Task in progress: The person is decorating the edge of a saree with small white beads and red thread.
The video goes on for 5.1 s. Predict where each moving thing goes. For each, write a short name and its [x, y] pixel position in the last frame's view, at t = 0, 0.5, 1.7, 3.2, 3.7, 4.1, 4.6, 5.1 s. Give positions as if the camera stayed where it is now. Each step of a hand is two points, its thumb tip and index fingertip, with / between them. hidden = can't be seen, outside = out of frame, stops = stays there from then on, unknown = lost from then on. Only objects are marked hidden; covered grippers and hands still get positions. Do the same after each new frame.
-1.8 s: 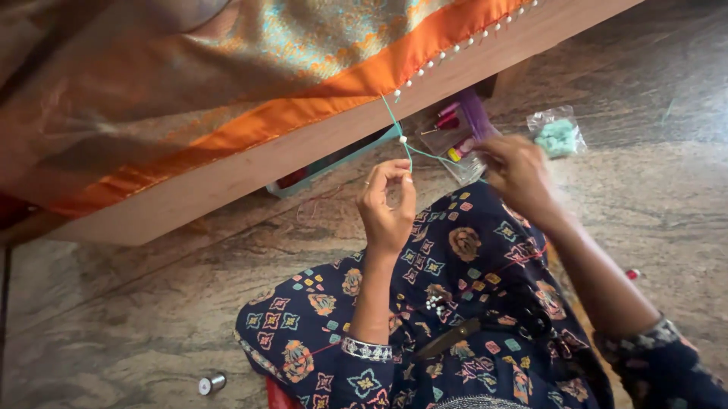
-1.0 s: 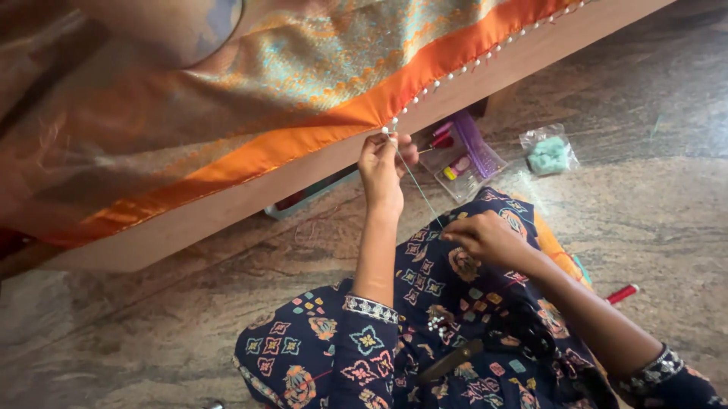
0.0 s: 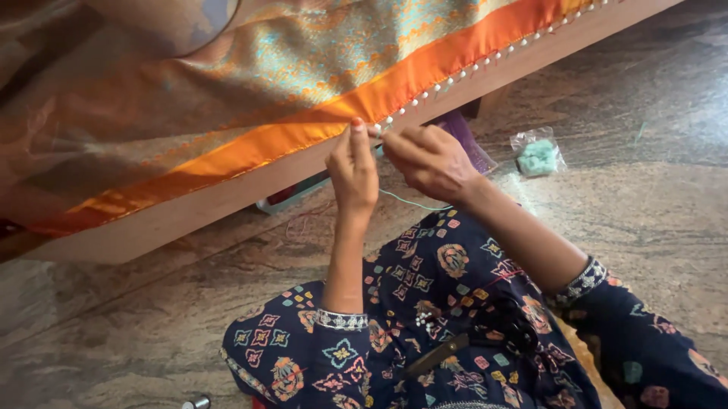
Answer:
teal thread: [398, 198] [395, 180] [397, 193] [393, 197] [394, 198] [395, 201] [399, 200] [403, 192]
left hand: [358, 121]/[377, 136] [368, 116]/[369, 144] [380, 137]/[378, 130] [370, 147]/[371, 149] [370, 142]/[374, 142] [370, 144]/[372, 145] [371, 136]/[379, 139] [374, 127]/[377, 137]
right hand: [399, 158]/[387, 145] [393, 143]/[381, 135] [396, 133]/[400, 131] [394, 137]/[389, 128] [398, 131]/[393, 136] [399, 129]/[393, 136] [402, 136]/[401, 130] [397, 149]/[387, 139]

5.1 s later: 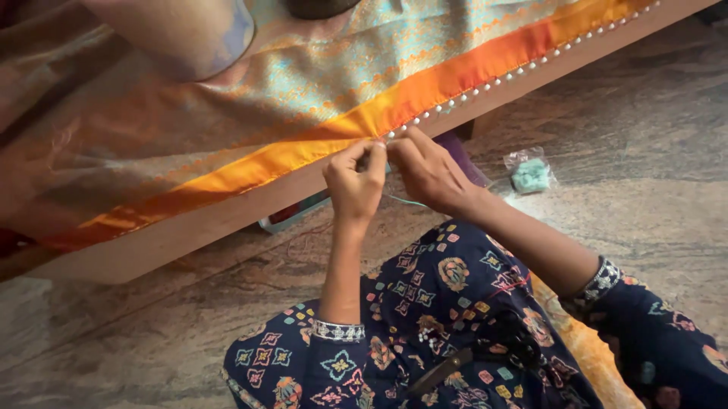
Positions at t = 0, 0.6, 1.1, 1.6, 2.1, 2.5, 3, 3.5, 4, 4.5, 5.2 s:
black-handled scissors: [472, 354] [472, 354] [472, 354] [472, 354] [472, 354] [472, 354] [481, 363] [504, 255] [478, 178] [473, 180] [501, 371]
teal thread: [405, 201] [407, 197] [402, 202] [393, 222] [391, 216] [407, 203] [407, 188] [405, 194] [403, 204] [401, 205] [409, 255]
left hand: [377, 139]/[380, 148] [383, 147]/[381, 143] [381, 148]/[381, 146] [365, 167]/[367, 167] [379, 167]/[379, 171] [374, 161]/[369, 152] [366, 150]/[367, 145] [377, 158]/[379, 157] [376, 162]/[381, 161] [375, 164]/[378, 162] [319, 281]/[319, 279]
right hand: [398, 160]/[389, 151] [401, 133]/[400, 135] [394, 154]/[396, 147] [398, 149]/[390, 153] [390, 144]/[384, 149] [454, 284]/[457, 276] [525, 375]/[495, 352] [530, 285]/[528, 274] [491, 221]/[514, 201] [490, 215]/[513, 201] [540, 367]/[531, 352]

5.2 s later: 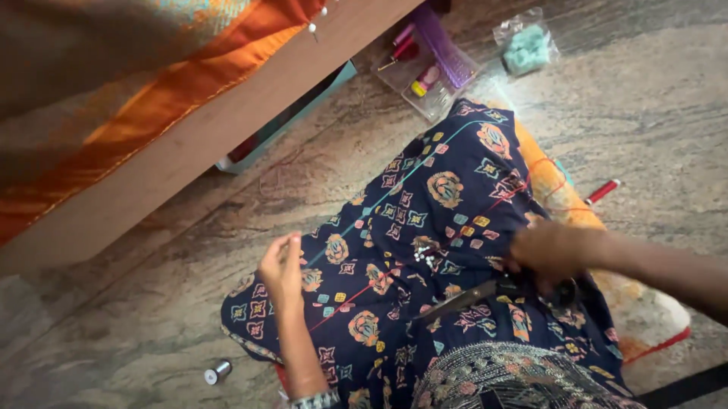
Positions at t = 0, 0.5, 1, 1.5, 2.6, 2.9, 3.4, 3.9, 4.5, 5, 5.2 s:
teal thread: [389, 191] [399, 184] [404, 156] [398, 170] [386, 189] [380, 188] hidden hidden [336, 130] [332, 130] [329, 131]
left hand: [296, 238]/[296, 235] [322, 249]/[313, 238] [413, 247]/[407, 242] [369, 211]/[369, 204] [322, 160]/[329, 151] [326, 158]/[335, 152] [347, 151]/[342, 149] [296, 88]/[296, 93] [295, 92]/[303, 95] [294, 91]/[303, 97] [294, 91]/[300, 101]
right hand: [536, 284]/[526, 269] [491, 126]/[488, 123] [475, 131]/[469, 125] [429, 139]/[424, 137] [347, 164]/[346, 159] [346, 163]/[346, 158] [351, 142]/[349, 143] [348, 97]/[343, 90] [321, 94]/[316, 89] [318, 90]/[316, 83] [322, 89]/[331, 81]

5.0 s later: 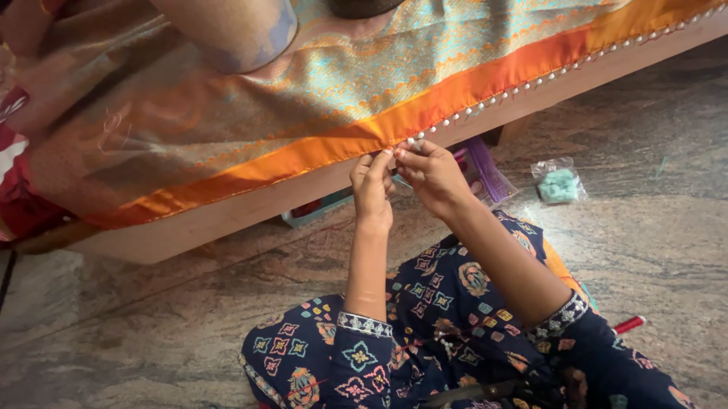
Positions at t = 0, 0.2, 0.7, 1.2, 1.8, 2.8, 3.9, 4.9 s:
teal thread: [405, 185] [406, 184] [419, 167] [453, 175] [493, 178] [486, 192] [411, 146] [449, 177]
small white bead: hidden hidden [392, 133] [400, 143] [402, 138] [403, 141] [415, 177] [423, 186]
left hand: [385, 150]/[391, 155] [384, 149]/[386, 157] [391, 166]/[395, 161] [398, 151]/[403, 145] [401, 146]/[404, 141] [399, 149]/[401, 145] [413, 185]/[406, 185] [421, 190]/[421, 188]
right hand: [403, 153]/[403, 147] [411, 152]/[418, 148] [435, 174]/[436, 173] [535, 207]/[535, 208] [604, 217]/[608, 223] [603, 258]/[610, 258] [425, 164]/[422, 159] [494, 211]/[487, 208]

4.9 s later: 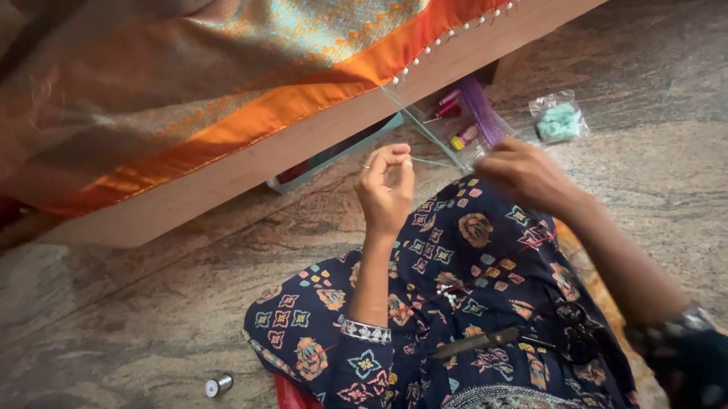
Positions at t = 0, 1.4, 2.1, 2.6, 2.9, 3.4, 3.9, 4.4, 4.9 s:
teal thread: [435, 142] [463, 196] [416, 180] [421, 182] [433, 179] [433, 180] [419, 183] [408, 198] [410, 194]
small white bead: [407, 157] [400, 110] [390, 102] [391, 108] hidden hidden hidden [390, 117] [390, 117]
left hand: [406, 160]/[406, 158] [401, 132]/[404, 135] [383, 127]/[387, 130] [376, 103]/[389, 108] [394, 116]/[393, 112] [396, 117]/[395, 113] [390, 112]/[393, 107] [379, 143]/[376, 144] [378, 141]/[379, 144]
right hand: [485, 174]/[478, 172] [467, 138]/[461, 133] [404, 121]/[405, 110] [409, 146]/[386, 129] [403, 108]/[400, 104] [411, 110]/[415, 98] [402, 116]/[406, 104] [408, 128]/[401, 130] [412, 119]/[404, 126]

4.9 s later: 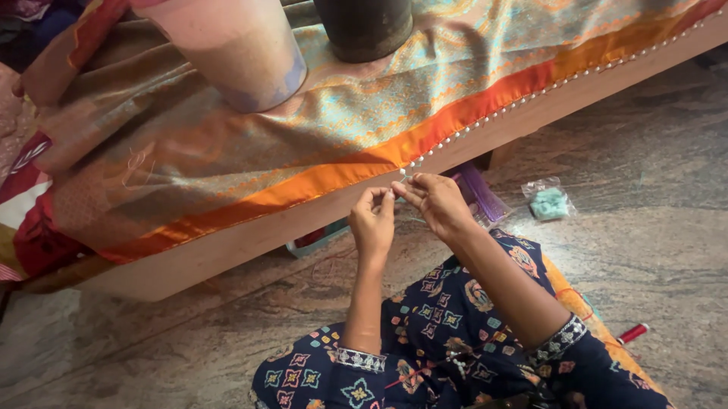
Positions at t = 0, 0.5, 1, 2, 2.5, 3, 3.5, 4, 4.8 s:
teal thread: [416, 237] [429, 236] [421, 229] [430, 207] [419, 207] [423, 209] [438, 212] [423, 211] [403, 228]
left hand: [389, 191]/[390, 194] [391, 173]/[409, 177] [400, 182]/[402, 190] [399, 181]/[402, 184] [399, 184]/[401, 191] [403, 160]/[403, 189] [409, 169]/[409, 166] [399, 172]/[399, 173] [380, 191]/[378, 193]
right hand: [419, 175]/[412, 180] [420, 196]/[409, 185] [416, 188]/[417, 181] [414, 183]/[413, 177] [417, 182]/[421, 178] [421, 194]/[405, 174] [418, 167]/[418, 167] [412, 175]/[414, 164] [414, 172]/[412, 175]

